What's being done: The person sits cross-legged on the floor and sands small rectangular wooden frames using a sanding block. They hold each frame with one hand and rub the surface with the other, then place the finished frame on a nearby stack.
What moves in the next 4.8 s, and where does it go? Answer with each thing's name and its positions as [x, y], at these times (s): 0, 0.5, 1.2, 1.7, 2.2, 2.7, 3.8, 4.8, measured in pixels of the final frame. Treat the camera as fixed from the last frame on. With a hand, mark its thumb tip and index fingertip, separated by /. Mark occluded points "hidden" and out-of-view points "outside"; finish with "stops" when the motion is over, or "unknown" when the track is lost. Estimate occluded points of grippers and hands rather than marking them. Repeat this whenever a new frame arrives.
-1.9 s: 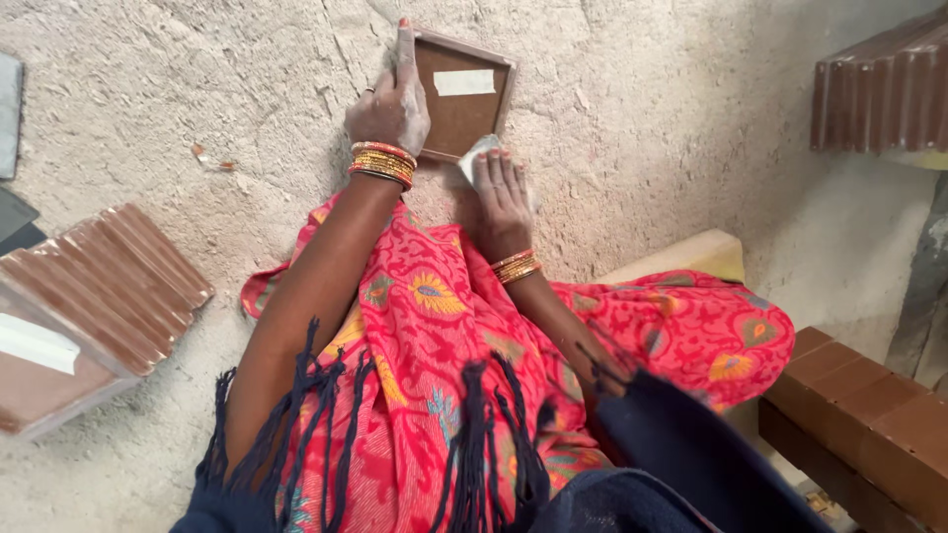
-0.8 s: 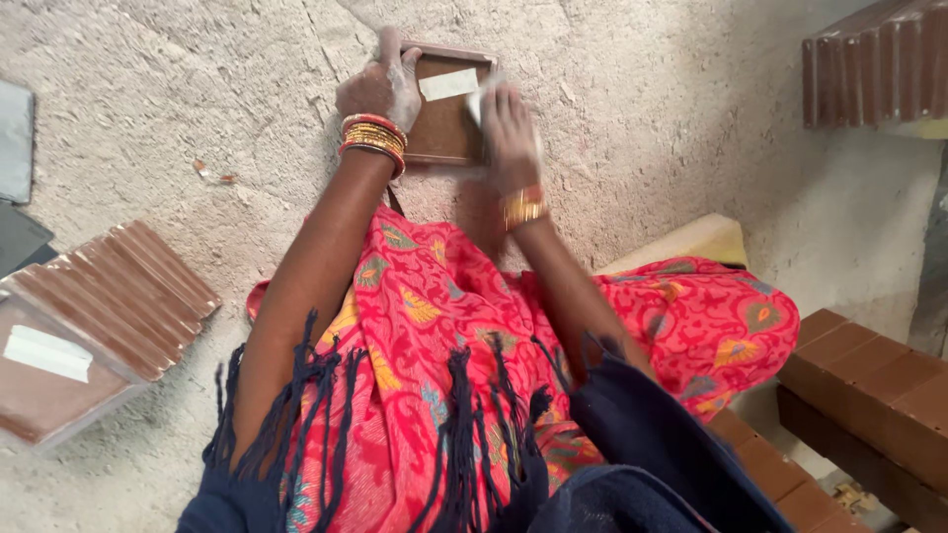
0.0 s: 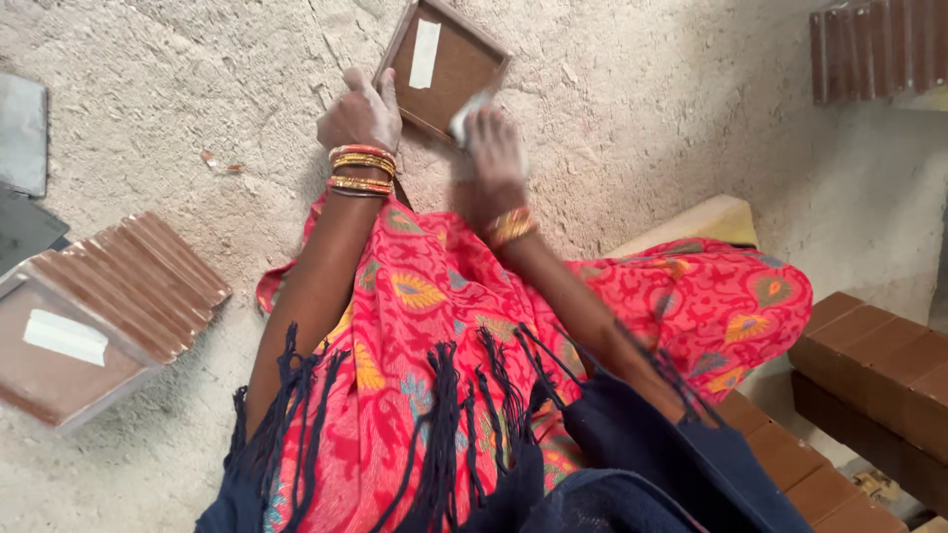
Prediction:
square brown wooden frame with white tape: [443, 71] [445, 66] [437, 62] [425, 41] [426, 28] [436, 76] stops
grey-white sandpaper pad: [478, 126] [477, 120] [489, 82] [480, 47] outside [516, 61] [516, 70] [484, 105]
left hand: [390, 66]/[358, 89] [398, 63]/[372, 98] [382, 57]/[359, 92] [381, 50]/[362, 92] [385, 45]/[368, 95] [457, 136]/[432, 120] [427, 135]/[396, 6] [393, 111]/outside
right hand: [479, 149]/[475, 105] [468, 143]/[478, 103] [436, 118]/[497, 51] [461, 82]/[486, 21] outside [511, 67]/[504, 14] [517, 101]/[509, 52] [477, 121]/[488, 73]

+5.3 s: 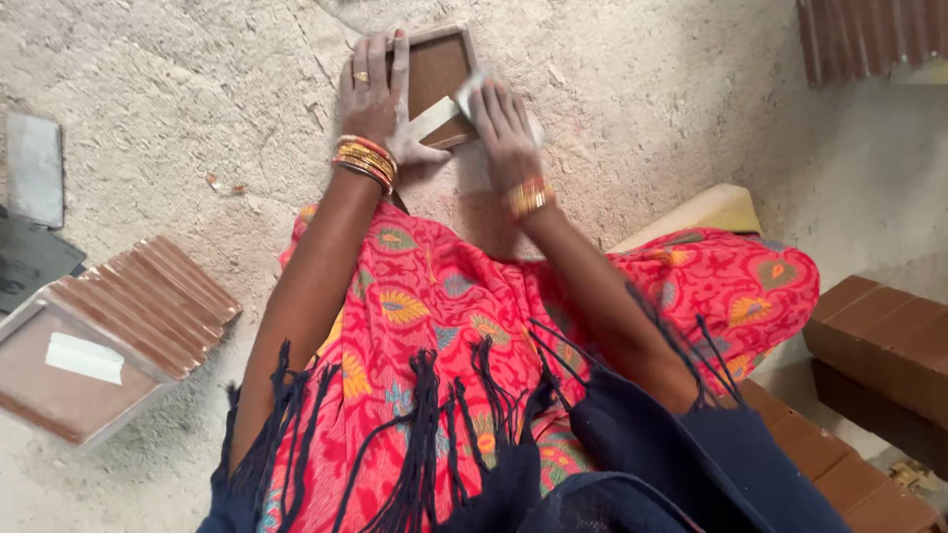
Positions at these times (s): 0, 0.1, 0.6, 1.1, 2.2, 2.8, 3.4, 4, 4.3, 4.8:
square brown wooden frame with white tape: [430, 92] [432, 94] [421, 82] [425, 80] [387, 63] [384, 61] [377, 56] [432, 40] [398, 67] [428, 62]
grey-white sandpaper pad: [489, 104] [492, 143] [439, 167] [457, 153] [427, 65] [455, 154] [452, 162] [482, 114] [467, 86] [465, 93]
left hand: [440, 160]/[395, 27] [445, 160]/[393, 36] [373, 70]/[366, 38] [381, 63]/[368, 53] outside/[361, 14] [387, 19]/[377, 41] [382, 16]/[374, 40] [442, 47]/[416, 38] [407, 82]/[359, 34] [422, 39]/[389, 23]
right hand: [485, 127]/[478, 83] [484, 154]/[481, 117] [433, 184]/[433, 148] [453, 167]/[450, 134] [426, 38]/[426, 14] [421, 99]/[422, 92] [428, 72]/[438, 97] [446, 41]/[441, 37] [461, 35]/[457, 19] [458, 59]/[461, 77]

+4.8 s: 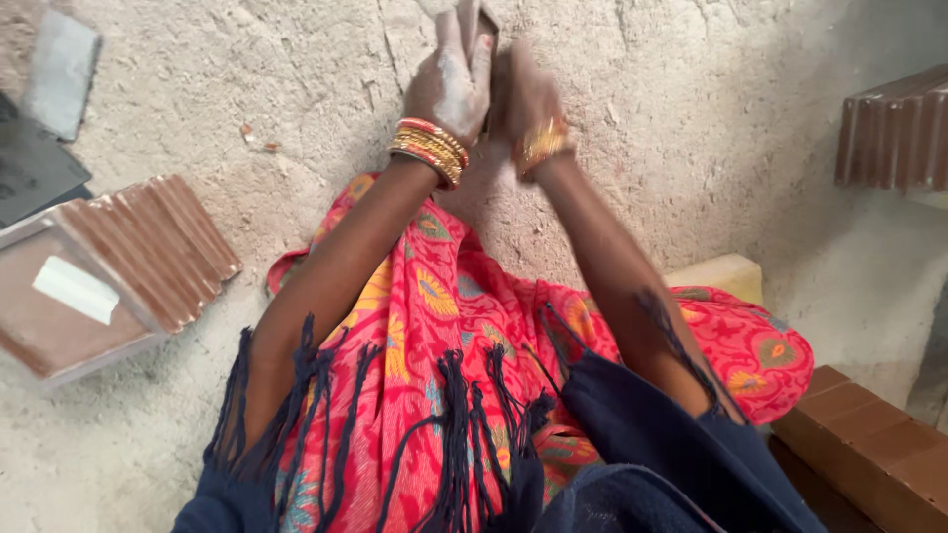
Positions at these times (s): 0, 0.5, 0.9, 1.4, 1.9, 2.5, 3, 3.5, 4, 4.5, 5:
square brown wooden frame with white tape: [480, 62] [487, 56] [482, 91] [489, 72] [495, 48] [481, 90] [493, 96] [501, 95] [494, 97] [504, 101] [529, 64]
grey-white sandpaper pad: [505, 101] [518, 102] [525, 181] [503, 196] [509, 176] [518, 186] [504, 157] [504, 159] [487, 185] [510, 172] [545, 126]
left hand: [481, 39]/[450, 13] [510, 16]/outside [479, 61]/[472, 32] [490, 77]/[466, 29] [509, 29]/outside [498, 60]/[481, 23] [492, 94]/[499, 69] [503, 101]/[506, 73] [502, 96]/[502, 65] [530, 100]/[528, 69] [526, 33]/[504, 46]
right hand: [507, 66]/[504, 84] [513, 41]/[520, 29] [495, 136]/[495, 134] [501, 116]/[496, 116] [497, 102]/[505, 101] [482, 138]/[474, 135] [489, 152]/[478, 152] [487, 159]/[471, 158] [473, 168]/[475, 170] [491, 167]/[499, 165] [551, 59]/[558, 44]

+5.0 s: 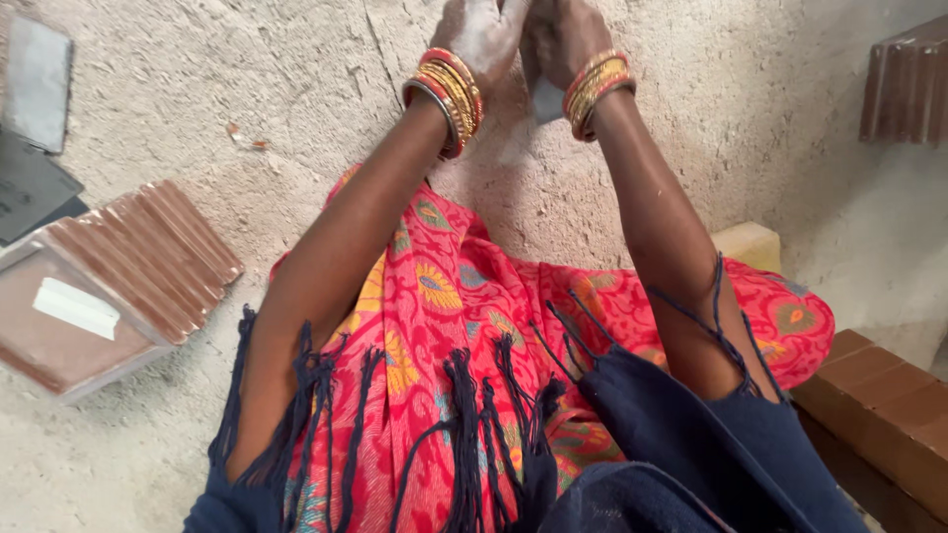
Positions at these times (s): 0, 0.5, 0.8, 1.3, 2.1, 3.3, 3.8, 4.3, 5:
square brown wooden frame with white tape: [523, 30] [528, 25] [533, 35] [485, 53] [469, 61] [512, 64] [519, 54] [512, 41] [530, 47]
grey-white sandpaper pad: [544, 95] [544, 87] [535, 158] [500, 172] [510, 145] [585, 34] [605, 4] outside [514, 111]
left hand: outside/[495, 12] outside [556, 28]/outside [492, 73]/[458, 16] [434, 43]/[433, 1] [496, 115]/[493, 84] [500, 104]/[502, 68] [490, 98]/[489, 61] [508, 103]/[508, 97]
right hand: [547, 21]/[553, 4] [535, 16]/[522, 18] [515, 111]/[515, 94] [501, 118]/[495, 86] [466, 112]/[467, 104] [561, 23]/outside outside [577, 5]/outside [490, 105]/[474, 88]

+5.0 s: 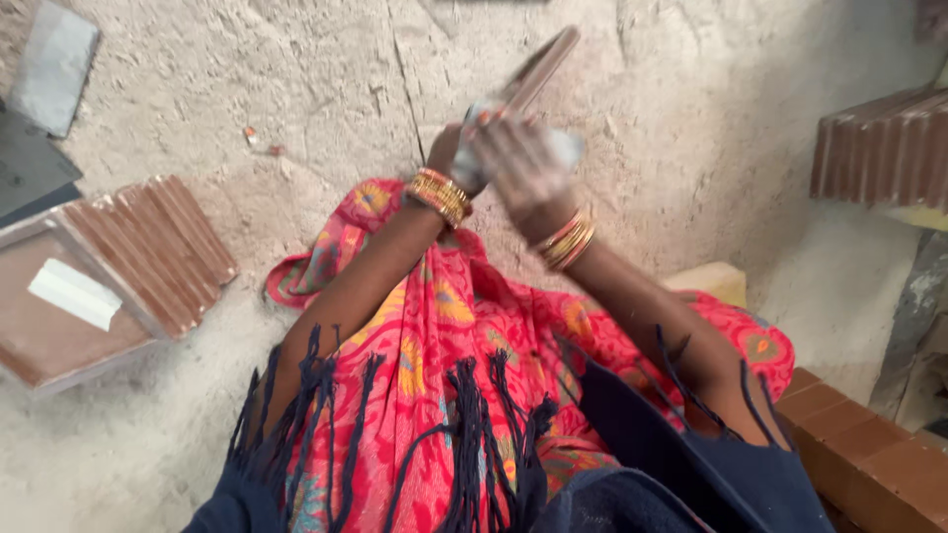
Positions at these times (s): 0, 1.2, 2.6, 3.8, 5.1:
square brown wooden frame with white tape: [529, 89] [493, 159] [539, 145] [501, 146] [466, 131]
grey-white sandpaper pad: [515, 144] [540, 132] [573, 113] [494, 182] [537, 198]
left hand: [505, 136]/[504, 132] [472, 186]/[486, 156] [509, 171]/[544, 142] [491, 180]/[502, 153] [484, 221]/[514, 113]
right hand: [493, 137]/[481, 119] [538, 146]/[506, 122] [581, 141]/[572, 107] [527, 192]/[500, 155] [533, 180]/[544, 178]

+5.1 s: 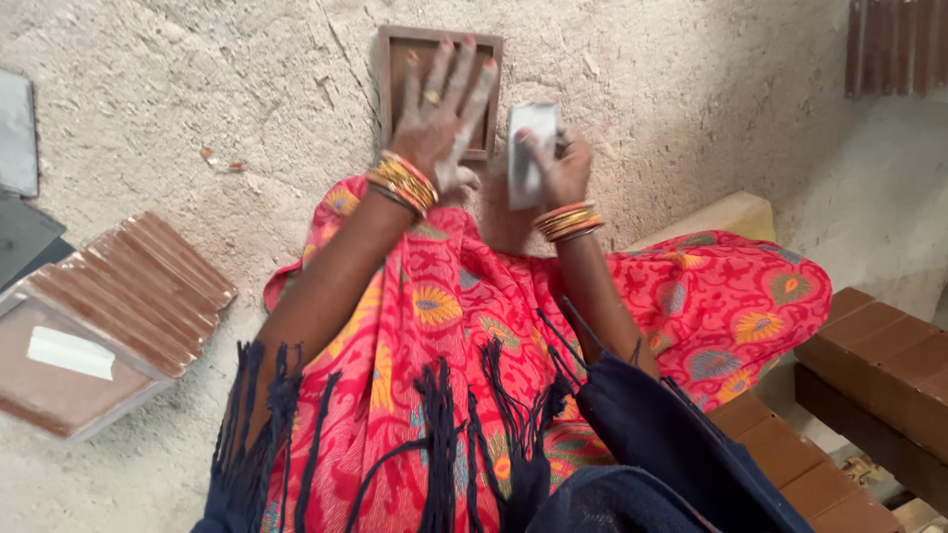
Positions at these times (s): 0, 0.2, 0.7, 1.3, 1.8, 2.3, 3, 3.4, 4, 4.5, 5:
square brown wooden frame with white tape: [440, 93] [442, 90] [438, 79] [440, 64] [431, 73] [427, 76] [431, 72] [430, 56] [444, 69] stops
grey-white sandpaper pad: [530, 151] [505, 166] [529, 47] [513, 18] [508, 99] [504, 118] [486, 21] [502, 79] [529, 83] [534, 40] [526, 35]
left hand: [478, 187]/[487, 63] [475, 185]/[471, 37] [484, 157]/[451, 14] [490, 139]/outside [470, 156]/[438, 7] [473, 157]/[433, 13] [440, 57]/outside [449, 43]/outside outside [424, 27]/outside [412, 25]/outside
right hand: [523, 133]/[535, 128] [497, 154]/[516, 157] [530, 30]/[541, 32] [515, 57]/[485, 1] [478, 127]/[489, 79] [496, 126]/[485, 94] [483, 54]/outside [479, 75]/[469, 28] [537, 108]/[521, 55] [528, 71]/[517, 20] [528, 71]/[514, 18]

